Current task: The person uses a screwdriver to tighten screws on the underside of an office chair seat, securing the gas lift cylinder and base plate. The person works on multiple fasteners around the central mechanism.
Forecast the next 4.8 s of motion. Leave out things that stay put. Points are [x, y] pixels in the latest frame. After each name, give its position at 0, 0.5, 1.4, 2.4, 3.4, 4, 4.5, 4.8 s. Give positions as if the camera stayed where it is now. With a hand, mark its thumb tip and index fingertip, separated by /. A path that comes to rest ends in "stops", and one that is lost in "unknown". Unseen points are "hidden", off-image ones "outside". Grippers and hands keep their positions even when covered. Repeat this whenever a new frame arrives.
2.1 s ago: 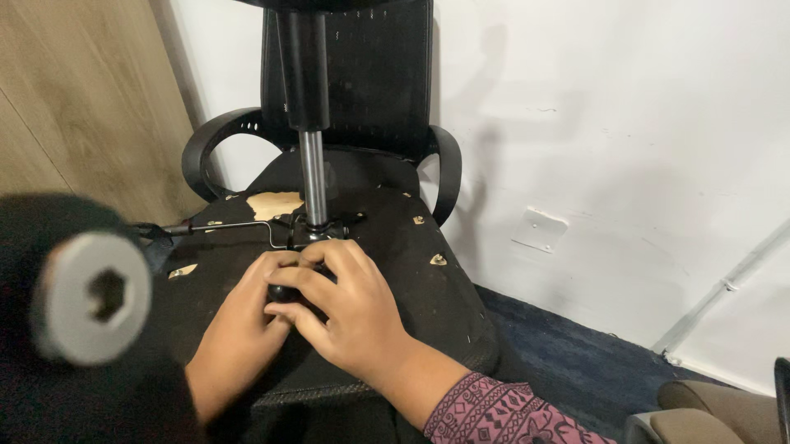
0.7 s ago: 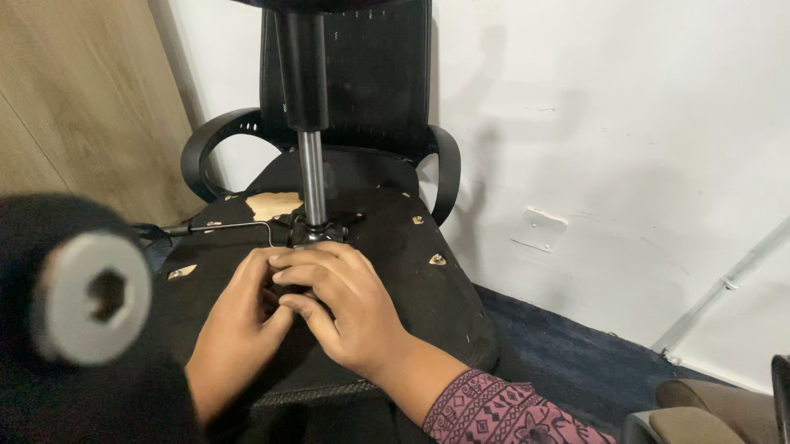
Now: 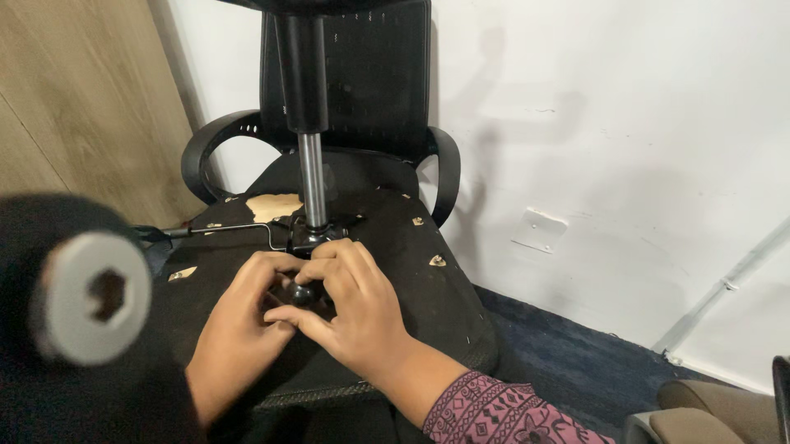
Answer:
black-handled screwdriver: [300, 294] [289, 290] [284, 281] [276, 278] [281, 277] [297, 284] [292, 275] [287, 275]
left hand: [292, 316]/[301, 266] [292, 309]/[292, 259] [290, 295]/[280, 257] [288, 295]/[278, 256] [283, 303]/[278, 257] [286, 313]/[306, 262] [293, 298]/[293, 255] [285, 297]/[284, 254]
right hand: [270, 317]/[304, 274] [273, 316]/[292, 272] [288, 298]/[284, 260] [285, 301]/[299, 261] [287, 300]/[295, 245] [297, 304]/[315, 230] [289, 297]/[298, 237] [284, 299]/[303, 236]

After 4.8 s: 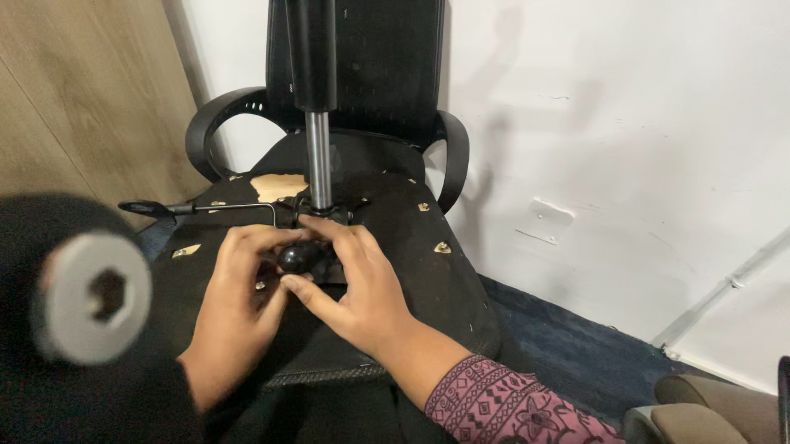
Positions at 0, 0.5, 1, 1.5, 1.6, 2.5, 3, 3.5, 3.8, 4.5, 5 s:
black-handled screwdriver: [293, 259] [296, 260] [300, 259] [297, 258] [294, 263] [359, 213] [382, 212] [395, 193] [392, 200] [404, 203] [420, 202]
left hand: [290, 281]/[291, 237] [275, 286]/[292, 241] [291, 282]/[294, 234] [297, 278]/[273, 219] [296, 277]/[269, 215] [304, 306]/[308, 277] [305, 310]/[303, 292] [302, 282]/[294, 273] [301, 293]/[298, 283] [293, 293]/[290, 283] [290, 288]/[296, 268]
right hand: [290, 283]/[310, 219] [293, 283]/[308, 231] [282, 292]/[314, 232] [294, 284]/[302, 225] [292, 286]/[289, 236] [361, 186]/[369, 153] [384, 176]/[397, 141] [401, 155]/[415, 121] [390, 165]/[401, 134] [412, 164]/[419, 149] [444, 156]/[446, 148]

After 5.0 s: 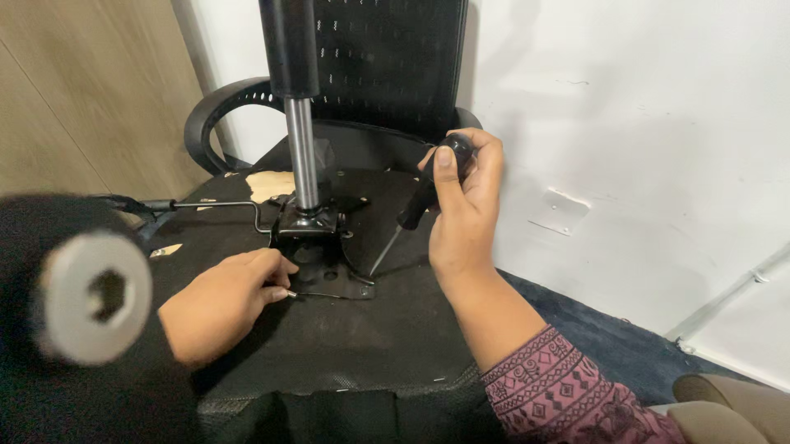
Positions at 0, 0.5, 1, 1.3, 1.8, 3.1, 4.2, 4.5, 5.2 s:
black-handled screwdriver: [420, 201] [417, 202] [407, 192] [395, 188] [387, 187] [380, 177] [359, 177] [388, 177] [392, 181]
small silver screw: [291, 294] [297, 291] [364, 292] [371, 289] hidden [369, 284] [371, 298] stops
left hand: [282, 292]/[289, 270] [292, 290]/[290, 274] [354, 289]/[349, 278] [356, 282]/[357, 279] [357, 291]/[358, 285] [356, 284]/[354, 276] [196, 283]/[182, 279] [186, 289]/[170, 281] [346, 166]/[360, 175]
right hand: [446, 150]/[448, 140] [439, 149]/[443, 134] [393, 183]/[424, 144] [379, 197]/[395, 159] [368, 207]/[370, 191] [372, 201]/[359, 183] [348, 192]/[345, 200] [379, 185]/[373, 193] [383, 194]/[371, 191]

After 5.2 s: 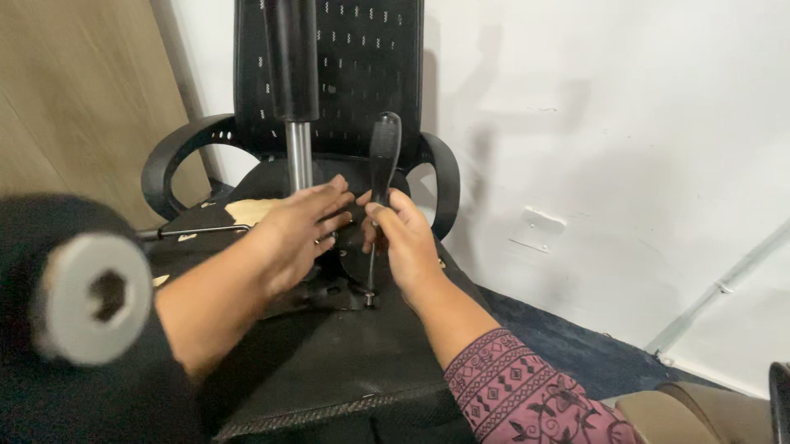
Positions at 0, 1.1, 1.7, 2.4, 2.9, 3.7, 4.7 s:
black-handled screwdriver: [380, 192] [393, 193] [381, 195] [369, 194] [357, 189] [369, 193] [358, 194]
left hand: [336, 181]/[349, 189] [372, 302]/[366, 279] [364, 284]/[365, 281] [369, 292]/[360, 286] [377, 286]/[360, 285] [373, 284]/[359, 280] [374, 291]/[359, 286]
right hand: [373, 205]/[361, 203] [381, 203]/[374, 197] [370, 205]/[372, 202] [369, 195]/[360, 182] [344, 193]/[354, 177] [349, 190]/[365, 186] [364, 196]/[350, 197]

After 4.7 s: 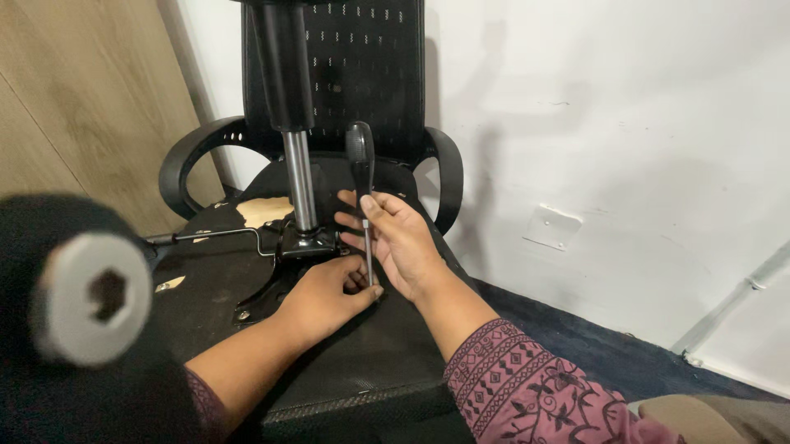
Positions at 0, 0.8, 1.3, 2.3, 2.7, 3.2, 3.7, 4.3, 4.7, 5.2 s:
black-handled screwdriver: [364, 197] [357, 198] [362, 198] [339, 203] [356, 193] [375, 201] [373, 194] [375, 196] [380, 201] [393, 202]
left hand: [379, 294]/[365, 288] [378, 294]/[364, 284] [376, 296]/[363, 286] [373, 293]/[359, 284] [372, 293]/[363, 279] [379, 304]/[365, 292] [372, 287]/[362, 281] [364, 279]/[361, 277] [368, 282]/[362, 281] [373, 283]/[368, 277]
right hand: [370, 199]/[356, 200] [347, 212]/[344, 198] [368, 197]/[355, 204] [352, 202]/[332, 212] [366, 198]/[360, 209] [373, 197]/[368, 206] [373, 198]/[363, 186] [364, 202]/[366, 193] [391, 192]/[374, 196] [386, 191]/[372, 189]

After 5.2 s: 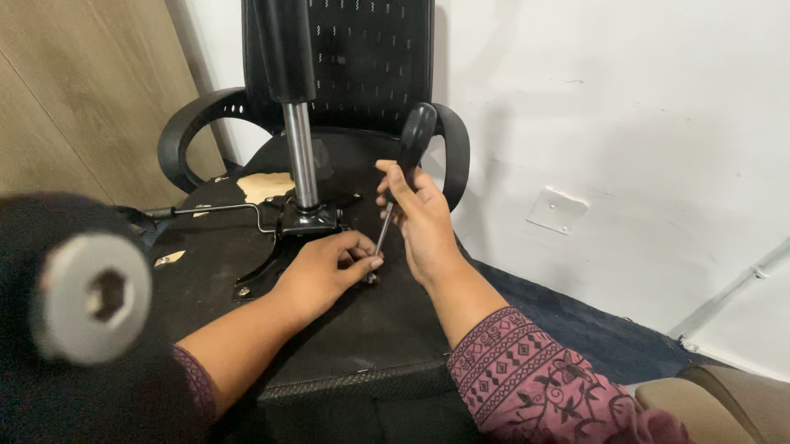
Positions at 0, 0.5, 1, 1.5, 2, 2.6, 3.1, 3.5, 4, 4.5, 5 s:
black-handled screwdriver: [400, 180] [395, 178] [373, 176] [383, 176] [371, 176] [373, 176] [374, 176] [370, 177] [384, 178] [372, 176] [379, 179]
right hand: [394, 168]/[379, 166] [381, 176]/[389, 173] [374, 178]/[367, 171] [367, 180]/[382, 174] [378, 180]/[363, 174] [378, 178]/[360, 173] [370, 183]/[360, 174] [355, 191]/[367, 184] [368, 187]/[379, 182] [371, 181]/[367, 188] [388, 175]/[361, 177]

